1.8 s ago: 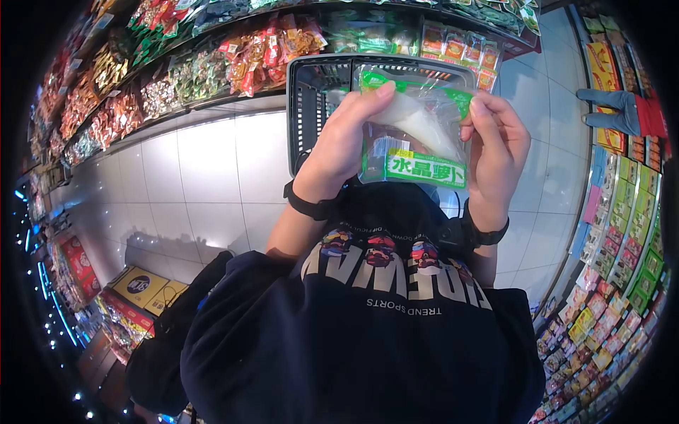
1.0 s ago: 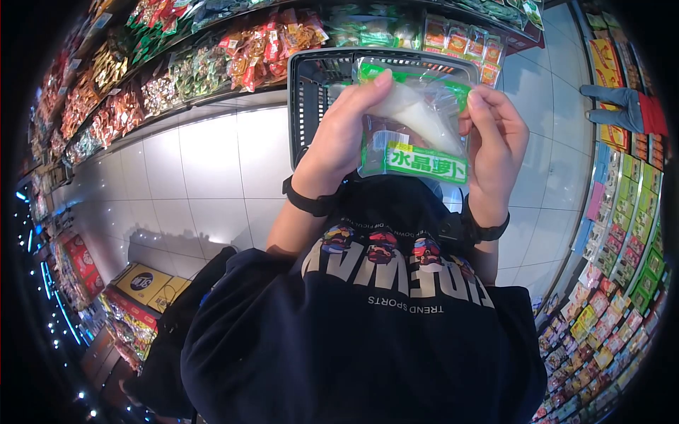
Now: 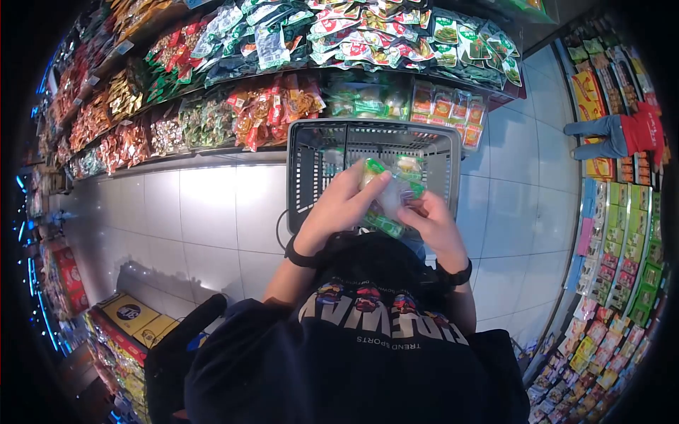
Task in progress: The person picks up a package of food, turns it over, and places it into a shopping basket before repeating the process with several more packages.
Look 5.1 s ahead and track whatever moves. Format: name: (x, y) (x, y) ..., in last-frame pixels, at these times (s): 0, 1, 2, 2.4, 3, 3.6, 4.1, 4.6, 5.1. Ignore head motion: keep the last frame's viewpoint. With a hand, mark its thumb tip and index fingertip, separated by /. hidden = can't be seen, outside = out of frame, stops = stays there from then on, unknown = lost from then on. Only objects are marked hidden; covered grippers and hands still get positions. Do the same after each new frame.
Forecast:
left hand: (381, 177)/(383, 181) (312, 166)/(311, 165) (347, 95)/(344, 96) (347, 97)/(339, 101) (344, 97)/(370, 82) (341, 90)/(337, 93) (353, 98)/(344, 95) (351, 102)/(347, 100) (357, 92)/(356, 93)
right hand: (399, 210)/(396, 193) (403, 191)/(411, 181) (444, 198)/(450, 202) (446, 198)/(449, 204) (447, 198)/(450, 200) (446, 199)/(452, 200) (446, 198)/(449, 202) stops

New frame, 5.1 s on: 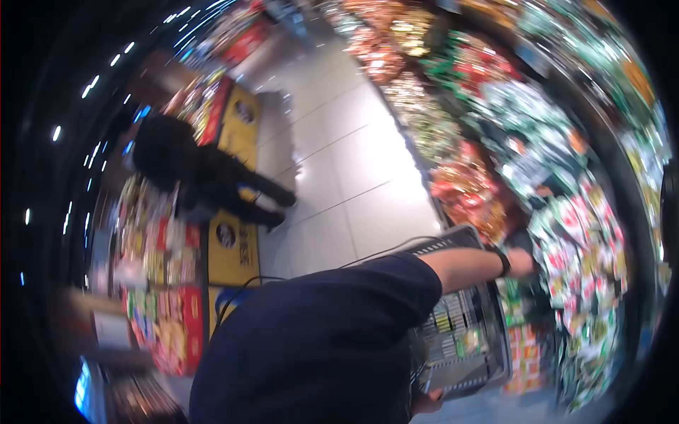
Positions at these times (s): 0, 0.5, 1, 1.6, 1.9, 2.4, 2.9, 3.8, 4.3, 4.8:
green and clear pack of pickled radish: hidden (498, 239) (473, 239) (472, 295) (481, 292) (487, 311) (501, 358) (450, 350) (456, 353) (483, 406)
green and clear pack of pickled radish: hidden hidden hidden hidden hidden hidden (452, 294) (463, 319) (460, 327) (470, 300)
left hand: (521, 271)/(520, 271) (449, 246)/(457, 231) (401, 260)/(418, 235) (397, 311)/(411, 305) (403, 315)/(419, 306) (406, 348)/(427, 333) (406, 301)/(428, 291) (424, 391)/(425, 391) (404, 399)/(424, 396) (420, 357)/(456, 346)
right hand: (440, 389)/(438, 390) (470, 308)/(479, 308) (439, 258)/(454, 255) (426, 300)/(441, 291) (429, 315)/(444, 304) (439, 346)/(453, 333) (459, 387)/(485, 384) outside outside outside

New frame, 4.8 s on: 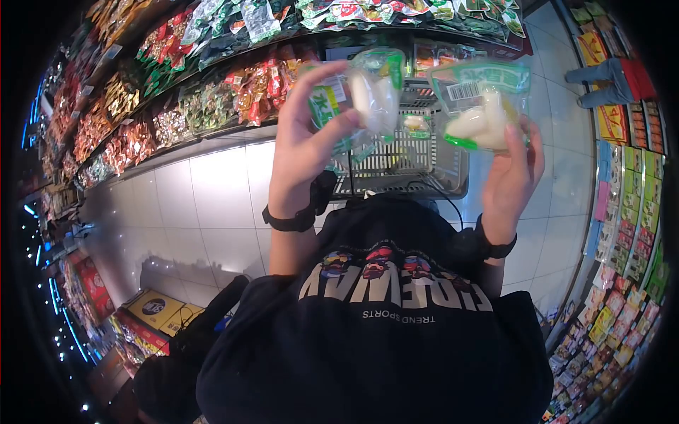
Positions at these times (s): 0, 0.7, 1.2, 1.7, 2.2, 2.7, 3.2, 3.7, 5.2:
green and clear pack of pickled radish: (481, 105) (414, 132) (408, 159) stops
green and clear pack of pickled radish: (358, 101) (366, 126) (364, 146) (364, 146) hidden hidden hidden hidden hidden
green and clear radish pack with yellow pepper: hidden hidden hidden hidden hidden (366, 57) (405, 107) (397, 122) (439, 109)
left hand: (355, 110)/(342, 65) (371, 123)/(364, 105) (364, 91)/(355, 80) (351, 69)/(348, 67) (348, 63)/(348, 67) (364, 73)/(361, 71) (373, 101)/(368, 105) (347, 78)/(365, 104) unknown
right hand: (515, 128)/(517, 112) (419, 140)/(435, 122) (453, 139)/(475, 123) (453, 134)/(466, 131) (456, 134)/(463, 133) (447, 130)/(469, 123) (396, 132)/(402, 120) (393, 155)/(404, 127) (435, 135)/(434, 129)

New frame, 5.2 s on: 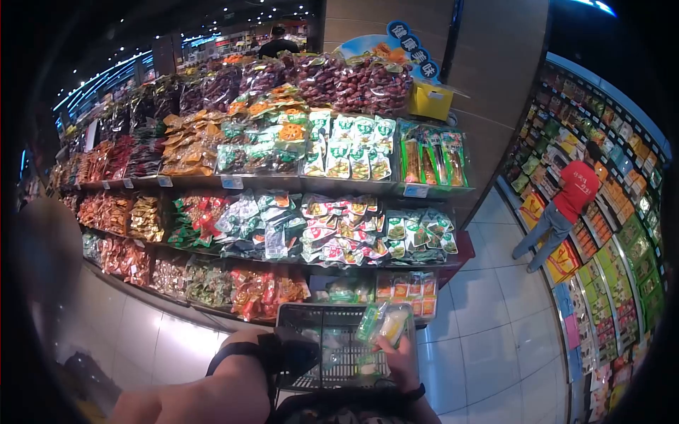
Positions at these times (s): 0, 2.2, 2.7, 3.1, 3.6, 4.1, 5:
green and clear radish pack with yellow pepper: (384, 323) hidden (429, 273) (429, 286) (428, 308) (412, 310) (382, 303)

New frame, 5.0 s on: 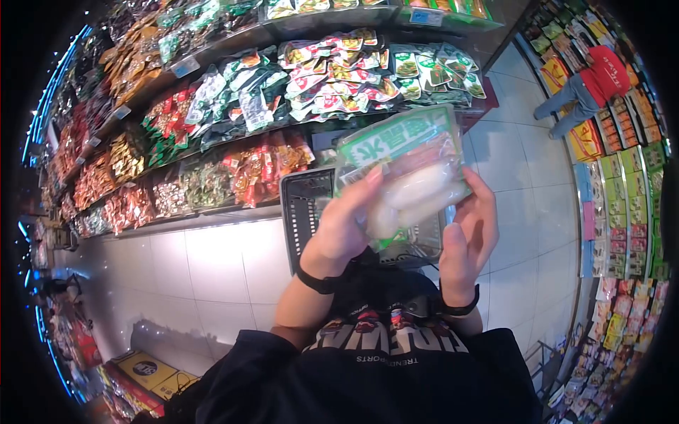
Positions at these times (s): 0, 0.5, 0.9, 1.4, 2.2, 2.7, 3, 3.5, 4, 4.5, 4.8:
green and clear radish pack with yellow pepper: (403, 175) (448, 183) (429, 210) (410, 182) (428, 191) (431, 191) (430, 193) (430, 194) (432, 197) (455, 203) (438, 192)
left hand: (374, 171)/(411, 150) (366, 180)/(413, 166) (431, 236)/(428, 203) (372, 186)/(396, 163) (392, 231)/(415, 174) (394, 235)/(420, 182) (391, 234)/(416, 184) (392, 241)/(418, 186) (388, 238)/(404, 180) (413, 204)/(394, 143) (426, 209)/(435, 180)
right hand: (442, 223)/(474, 170) (489, 203)/(487, 170) (460, 218)/(480, 174) (453, 205)/(443, 199) (475, 211)/(468, 198) (482, 206)/(469, 208) (483, 209)/(471, 209) (482, 210)/(470, 212) (482, 216)/(471, 220) (472, 221)/(473, 214) (432, 225)/(442, 212)

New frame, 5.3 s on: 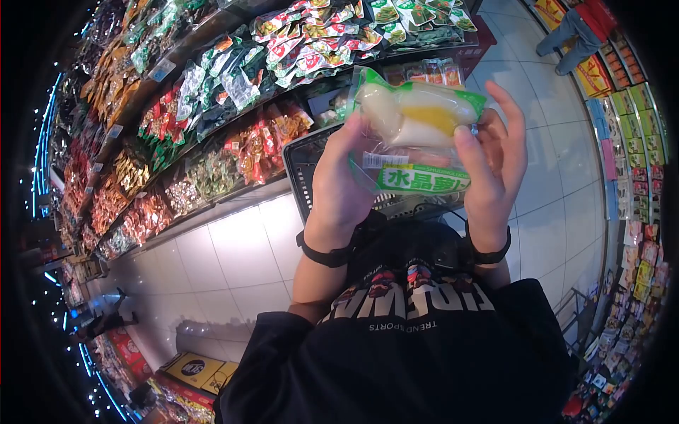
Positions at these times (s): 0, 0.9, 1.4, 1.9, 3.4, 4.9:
green and clear radish pack with yellow pepper: (415, 132) (421, 138) (425, 137) (425, 137) (446, 132) (448, 147)
left hand: (351, 116)/(401, 104) (368, 215)/(415, 122) (358, 206)/(407, 120) (355, 205)/(406, 114) (412, 193)/(424, 191) (407, 188)/(432, 197)
right hand: (461, 132)/(489, 86) (474, 129)/(486, 93) (480, 131)/(492, 96) (480, 132)/(490, 96) (485, 133)/(478, 104) (483, 140)/(470, 116)

